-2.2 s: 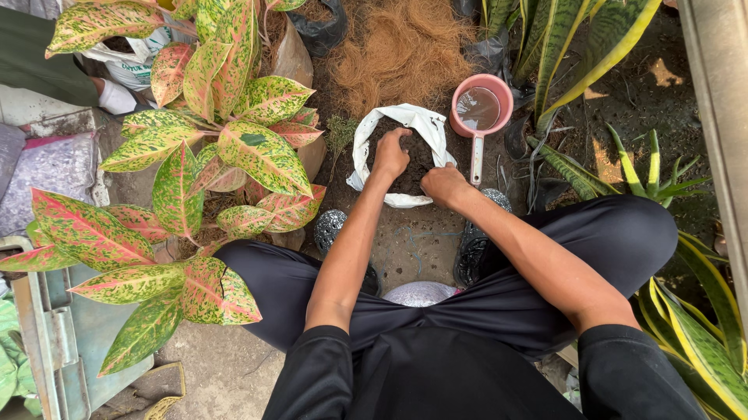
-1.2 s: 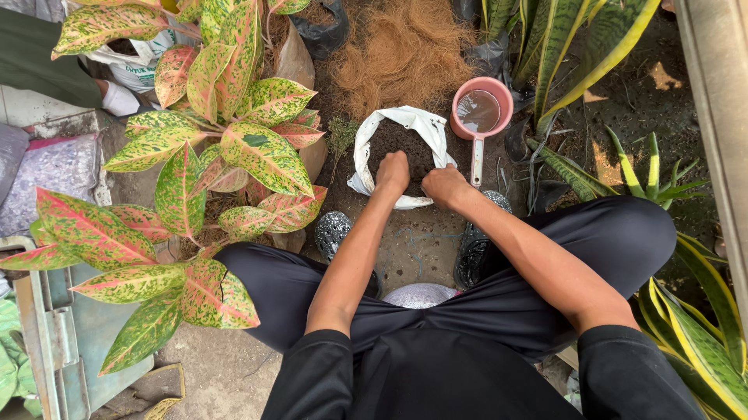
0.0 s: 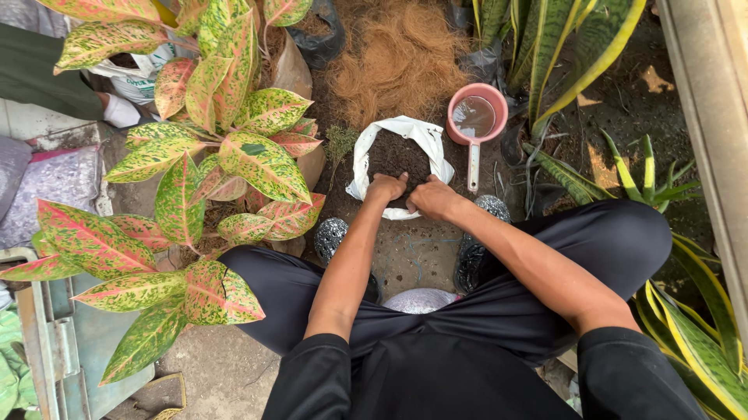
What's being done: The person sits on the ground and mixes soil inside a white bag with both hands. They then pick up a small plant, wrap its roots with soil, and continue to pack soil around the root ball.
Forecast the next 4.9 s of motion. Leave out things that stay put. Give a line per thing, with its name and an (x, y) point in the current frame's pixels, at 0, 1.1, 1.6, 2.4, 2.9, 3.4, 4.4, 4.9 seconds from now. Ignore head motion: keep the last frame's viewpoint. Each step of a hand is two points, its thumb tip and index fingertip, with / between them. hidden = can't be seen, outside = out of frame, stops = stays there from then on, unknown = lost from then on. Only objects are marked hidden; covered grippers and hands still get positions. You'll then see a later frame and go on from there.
left hand: (405, 170)/(374, 181) (388, 156)/(381, 153) (391, 143)/(386, 143) (376, 116)/(373, 111) (417, 184)/(411, 143) (400, 184)/(404, 159) (397, 155)/(393, 156) (396, 149)/(393, 144)

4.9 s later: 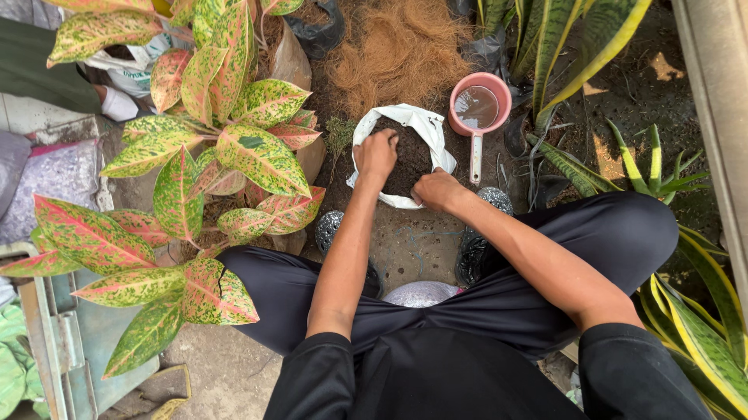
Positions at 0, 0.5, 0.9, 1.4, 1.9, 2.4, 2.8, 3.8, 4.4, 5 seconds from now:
small variegated seedling: (339, 139) (339, 139) (339, 139) (339, 139) (344, 144) (346, 104) (347, 73) (395, 40) (386, 15) (394, 17)
left hand: (399, 140)/(397, 135) (342, 147)/(339, 142) (347, 192)/(328, 177) (346, 205)/(332, 185) (348, 183)/(343, 180) (360, 140)/(358, 140) (365, 120)/(369, 120) (419, 159)/(417, 141) (435, 183)/(430, 149) (424, 192)/(420, 162)
right hand: (424, 200)/(420, 205) (415, 208)/(420, 201) (417, 208)/(419, 200) (419, 209)/(419, 199) (416, 206)/(418, 198) (417, 166)/(416, 155) (397, 126)/(402, 126) (421, 105)/(434, 106) (415, 110)/(422, 110) (418, 112)/(425, 112)

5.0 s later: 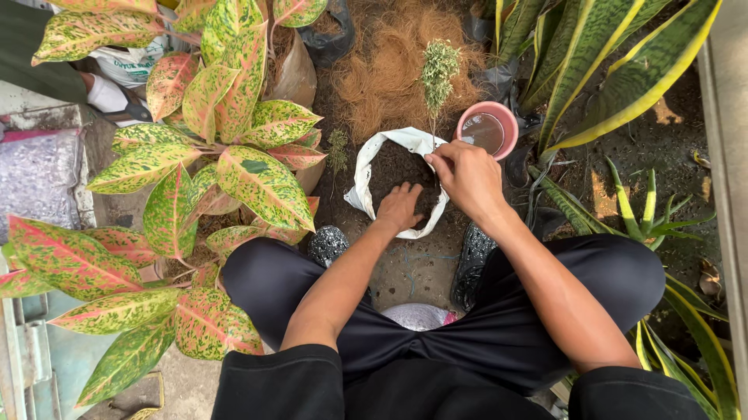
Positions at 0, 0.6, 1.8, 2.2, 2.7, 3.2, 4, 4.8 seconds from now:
small variegated seedling: (435, 107) (424, 112) (437, 115) (433, 116) (411, 123) (401, 125) (398, 124) (395, 126)
left hand: (419, 219)/(418, 187) (411, 179)/(412, 174) (395, 153)/(418, 163) (416, 175)/(417, 162) (407, 169)/(412, 158) (410, 172)/(412, 161) (410, 169)/(403, 161) (411, 172)/(412, 161)
right hand: (429, 159)/(436, 157) (419, 164)/(427, 162) (409, 156)/(416, 160) (411, 153)/(415, 158) (409, 155)/(412, 153) (410, 163)/(410, 159) (421, 229)/(424, 199) (429, 216)/(413, 200)

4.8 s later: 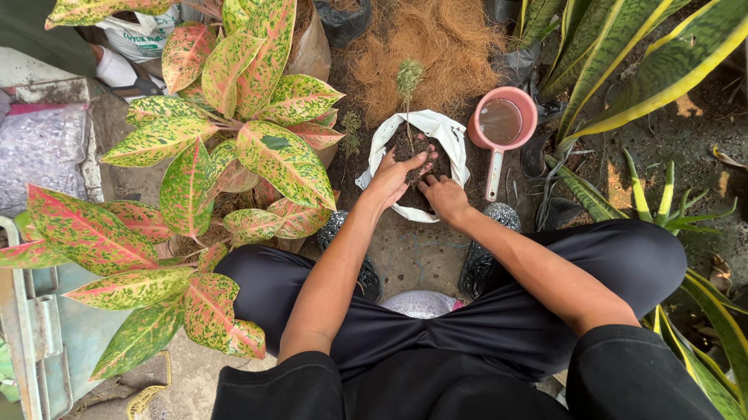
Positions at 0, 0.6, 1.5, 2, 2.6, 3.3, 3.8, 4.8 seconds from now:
left hand: (425, 155)/(426, 143) (418, 147)/(429, 149) (419, 150)/(424, 146) (413, 151)/(428, 150) (409, 144)/(428, 142) (410, 139)/(420, 137) (408, 141)/(421, 142) (403, 134)/(417, 138)
right hand: (438, 201)/(422, 185) (433, 199)/(429, 192) (430, 165)/(432, 143) (418, 169)/(421, 147) (414, 181)/(416, 154) (418, 175)/(420, 149) (417, 191)/(417, 148) (410, 187)/(411, 150)

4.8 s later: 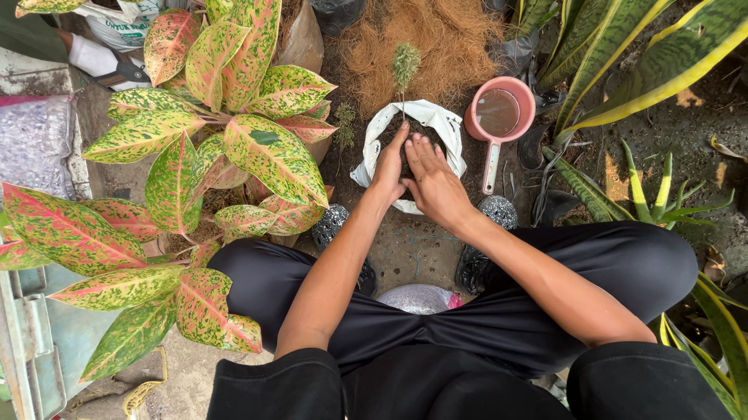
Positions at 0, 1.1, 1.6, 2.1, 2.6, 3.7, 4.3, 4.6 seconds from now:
small variegated seedling: (403, 93) (410, 94) (425, 94) (411, 90) (427, 92) (390, 96) (398, 97) (390, 98)
clump of dark soil: (407, 154) (414, 152) (418, 151) (423, 143) (433, 141) (417, 144) (415, 152) (413, 151)
left hand: (403, 126)/(416, 130) (420, 140)/(422, 152) (428, 143)/(428, 159) (414, 121)/(430, 143) (400, 120)/(419, 132) (415, 130)/(416, 147) (414, 119)/(422, 141) (415, 122)/(413, 142)
right hand: (409, 181)/(411, 142) (434, 150)/(432, 124) (444, 140)/(440, 123) (440, 145)/(440, 129) (424, 152)/(443, 132) (425, 147)/(438, 132) (406, 178)/(436, 130) (407, 171)/(429, 133)

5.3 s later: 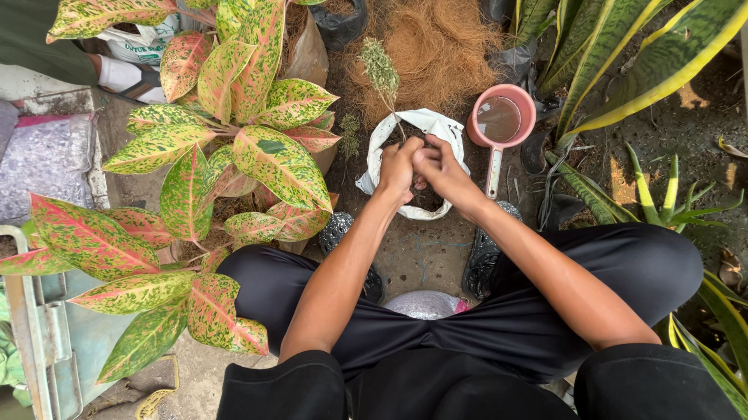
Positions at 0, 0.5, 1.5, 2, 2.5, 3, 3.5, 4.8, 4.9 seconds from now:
small variegated seedling: (389, 100) (404, 92) (407, 92) (411, 88) (413, 87) (408, 87) (410, 88) (424, 88) (432, 80)
clump of dark soil: (413, 152) (417, 147) (417, 148) (410, 148) (410, 147) (407, 146) (407, 146) (434, 142) (436, 139)
left hand: (420, 142)/(417, 158) (409, 127)/(425, 136) (415, 128)/(429, 133) (421, 131)/(421, 152) (432, 137)/(429, 138) (427, 137)/(429, 134) (429, 138)/(428, 140) (394, 123)/(419, 129) (407, 133)/(413, 134)
right hand: (418, 156)/(429, 140) (423, 151)/(433, 142) (417, 161)/(428, 144) (439, 142)/(442, 144) (438, 143)/(440, 142) (443, 141)/(443, 138) (445, 143)/(442, 138) (428, 152)/(439, 138) (428, 150)/(440, 134)

